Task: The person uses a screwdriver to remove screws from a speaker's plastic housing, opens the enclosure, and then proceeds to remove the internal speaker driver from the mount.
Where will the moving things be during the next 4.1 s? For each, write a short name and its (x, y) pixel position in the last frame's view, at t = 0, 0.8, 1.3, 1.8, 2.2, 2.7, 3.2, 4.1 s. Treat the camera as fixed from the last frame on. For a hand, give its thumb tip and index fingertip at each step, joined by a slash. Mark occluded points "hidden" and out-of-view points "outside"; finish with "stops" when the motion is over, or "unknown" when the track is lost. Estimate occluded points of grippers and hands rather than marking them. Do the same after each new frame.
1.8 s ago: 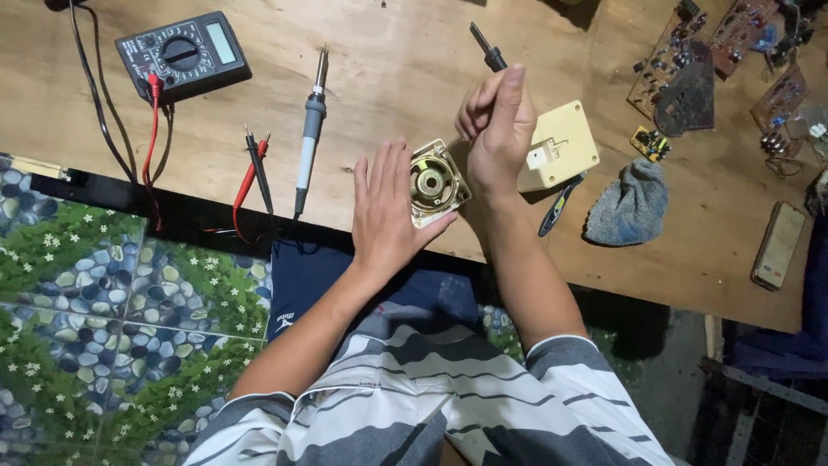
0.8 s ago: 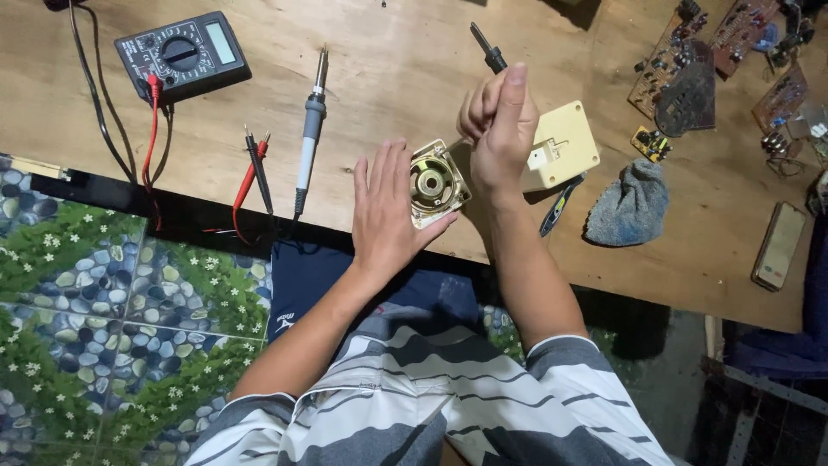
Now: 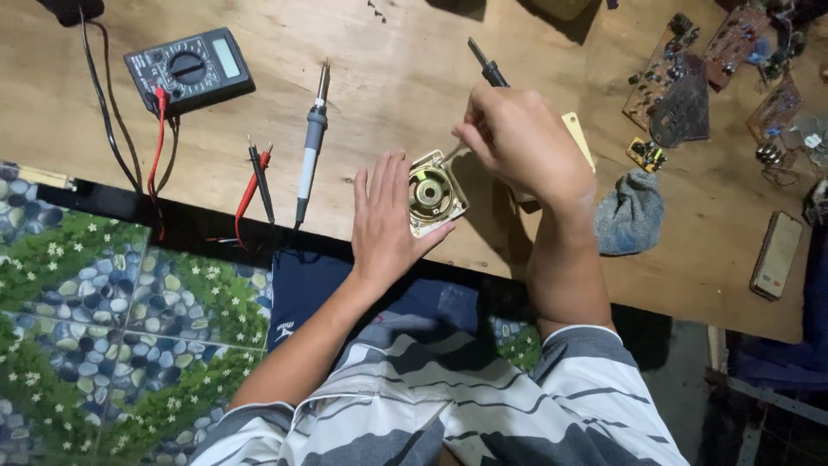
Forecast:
speaker driver in square cream plastic mount: (431, 193) (426, 184) (425, 176) (424, 171) (426, 168) (427, 160) stops
small clear-handled screwdriver: (458, 149) (443, 141) (446, 138) (448, 131) (452, 137) (450, 125) stops
left hand: (451, 225)/(404, 156) (445, 216)/(406, 148) (440, 208)/(400, 140) (441, 204)/(398, 137) (444, 200)/(396, 133) (448, 195)/(403, 125) stops
right hand: (462, 130)/(480, 122) (453, 122)/(453, 122) (454, 131)/(462, 118) (450, 124)/(454, 107) (458, 126)/(462, 112) (453, 102)/(470, 94) (459, 113)/(459, 99) (460, 119)/(460, 100)

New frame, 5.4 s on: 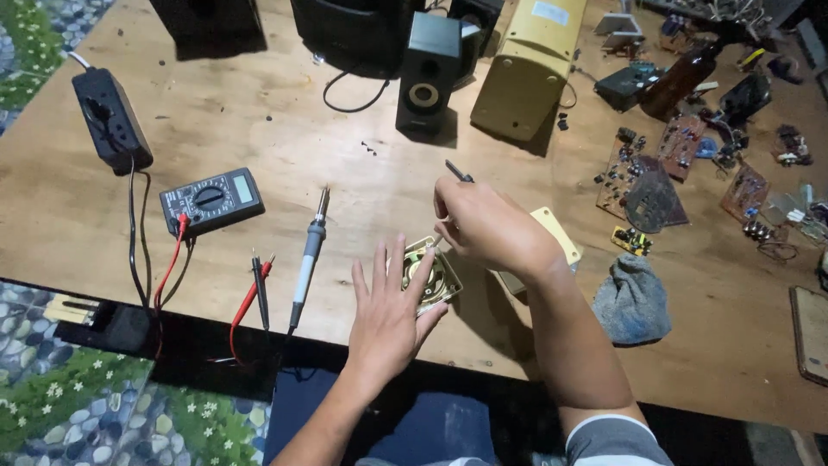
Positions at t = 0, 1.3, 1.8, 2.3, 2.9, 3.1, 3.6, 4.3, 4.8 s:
small clear-handled screwdriver: (440, 237) (440, 232) (443, 234) (444, 229) (443, 233) (443, 233) (432, 217) (427, 229) (425, 224)
left hand: (448, 306)/(432, 250) (453, 309)/(397, 250) (453, 310)/(396, 251) (455, 309)/(397, 251) (454, 310)/(398, 253) (453, 310)/(398, 252) (446, 310)/(393, 247) stops
right hand: (446, 226)/(447, 213) (445, 231)/(442, 216) (448, 228)/(448, 212) (447, 227)/(448, 211) (448, 232)/(441, 215) (453, 238)/(443, 221) (430, 202)/(432, 184) (433, 236)/(444, 241) (435, 232)/(445, 240)

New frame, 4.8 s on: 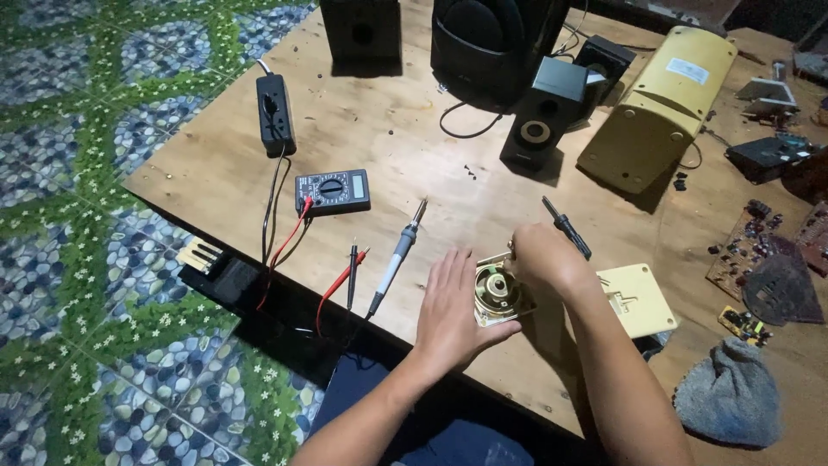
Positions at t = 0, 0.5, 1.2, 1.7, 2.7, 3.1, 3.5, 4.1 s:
small clear-handled screwdriver: (511, 250) (513, 248) (513, 248) (512, 250) (509, 253) (509, 257) (509, 245) (522, 220)
left hand: (519, 332)/(475, 261) (518, 331)/(475, 258) (517, 328)/(473, 256) (518, 331)/(473, 259) (513, 329)/(470, 257) (504, 323)/(466, 256) (514, 330)/(470, 250) (506, 319)/(464, 243)
right hand: (519, 259)/(528, 269) (518, 259)/(528, 266) (520, 264)/(525, 265) (512, 261)/(520, 261) (516, 266)/(517, 262) (499, 279)/(502, 265) (518, 254)/(512, 249) (516, 213)/(518, 213)

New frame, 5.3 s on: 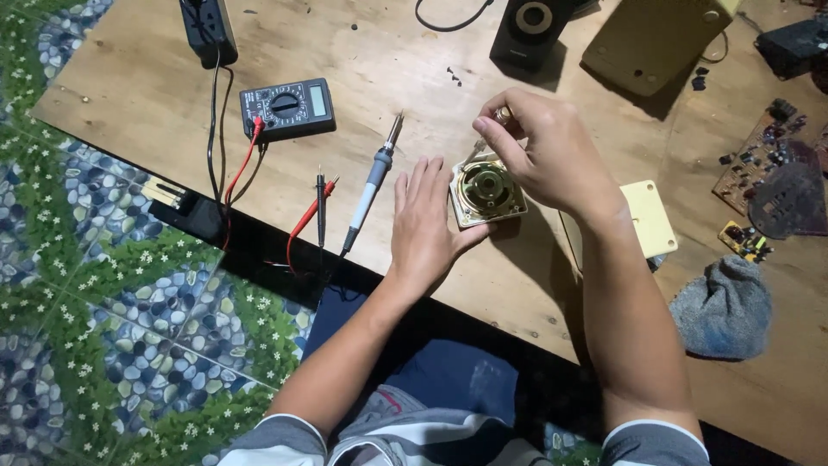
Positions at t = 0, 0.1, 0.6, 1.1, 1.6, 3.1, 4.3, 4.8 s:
right hand: (482, 125)/(484, 122) (482, 123)/(484, 120) (484, 130)/(486, 124) (488, 127)/(491, 126) (490, 125)/(493, 127) (487, 122)/(504, 125) stops

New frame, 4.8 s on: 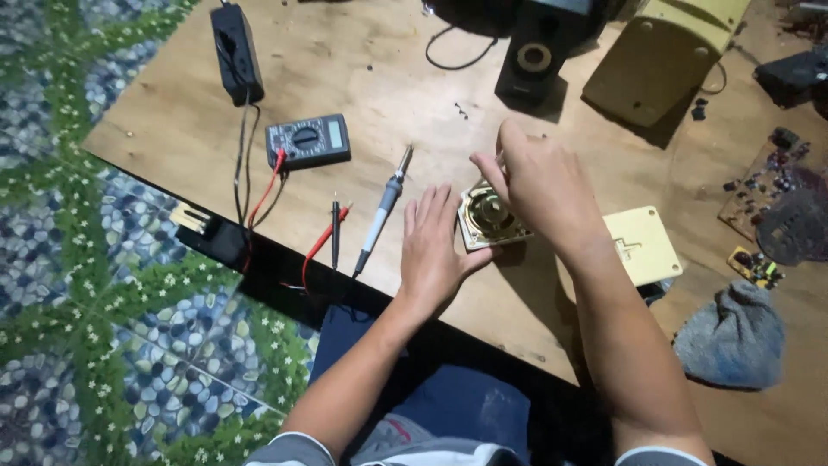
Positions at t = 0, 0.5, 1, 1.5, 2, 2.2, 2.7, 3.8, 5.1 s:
left hand: (493, 258)/(459, 196) (497, 261)/(461, 201) (487, 250)/(459, 196) (485, 250)/(462, 195) (488, 248)/(462, 193) (487, 248)/(462, 193) (498, 261)/(462, 190) (489, 241)/(482, 205) (486, 243)/(480, 204)
right hand: (481, 158)/(507, 156) (478, 162)/(510, 158) (477, 166)/(494, 156) (477, 165)/(486, 155) (481, 161)/(498, 141) (483, 162)/(492, 145) (480, 161)/(489, 146) (476, 165)/(487, 150) (485, 160)/(500, 144)

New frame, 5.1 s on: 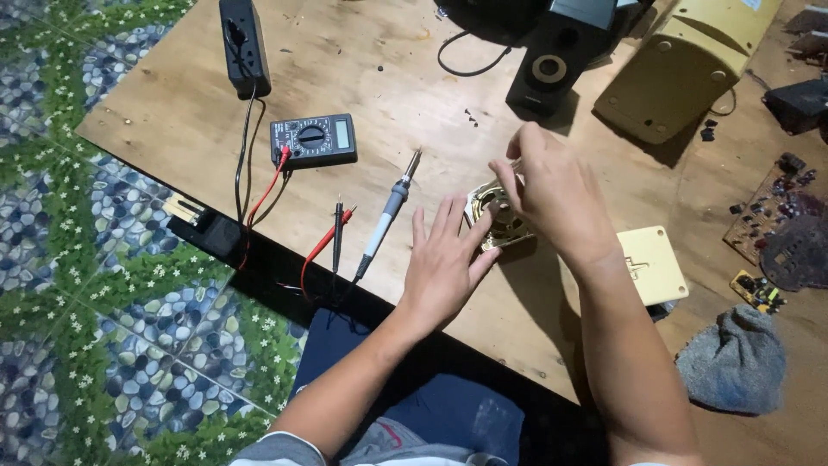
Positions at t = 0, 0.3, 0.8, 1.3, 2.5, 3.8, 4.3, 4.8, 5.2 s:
small clear-handled screwdriver: (514, 170) (510, 171) (515, 167) (506, 170) (510, 168) (483, 174) (479, 178) (477, 175) (481, 170)
right hand: (502, 167)/(517, 151) (499, 177)/(510, 151) (502, 167)/(512, 153) (493, 178)/(499, 161) (500, 171)/(505, 152) (474, 188)/(483, 167) (486, 193)/(488, 189) (482, 194)/(485, 189) (484, 192)/(485, 177)

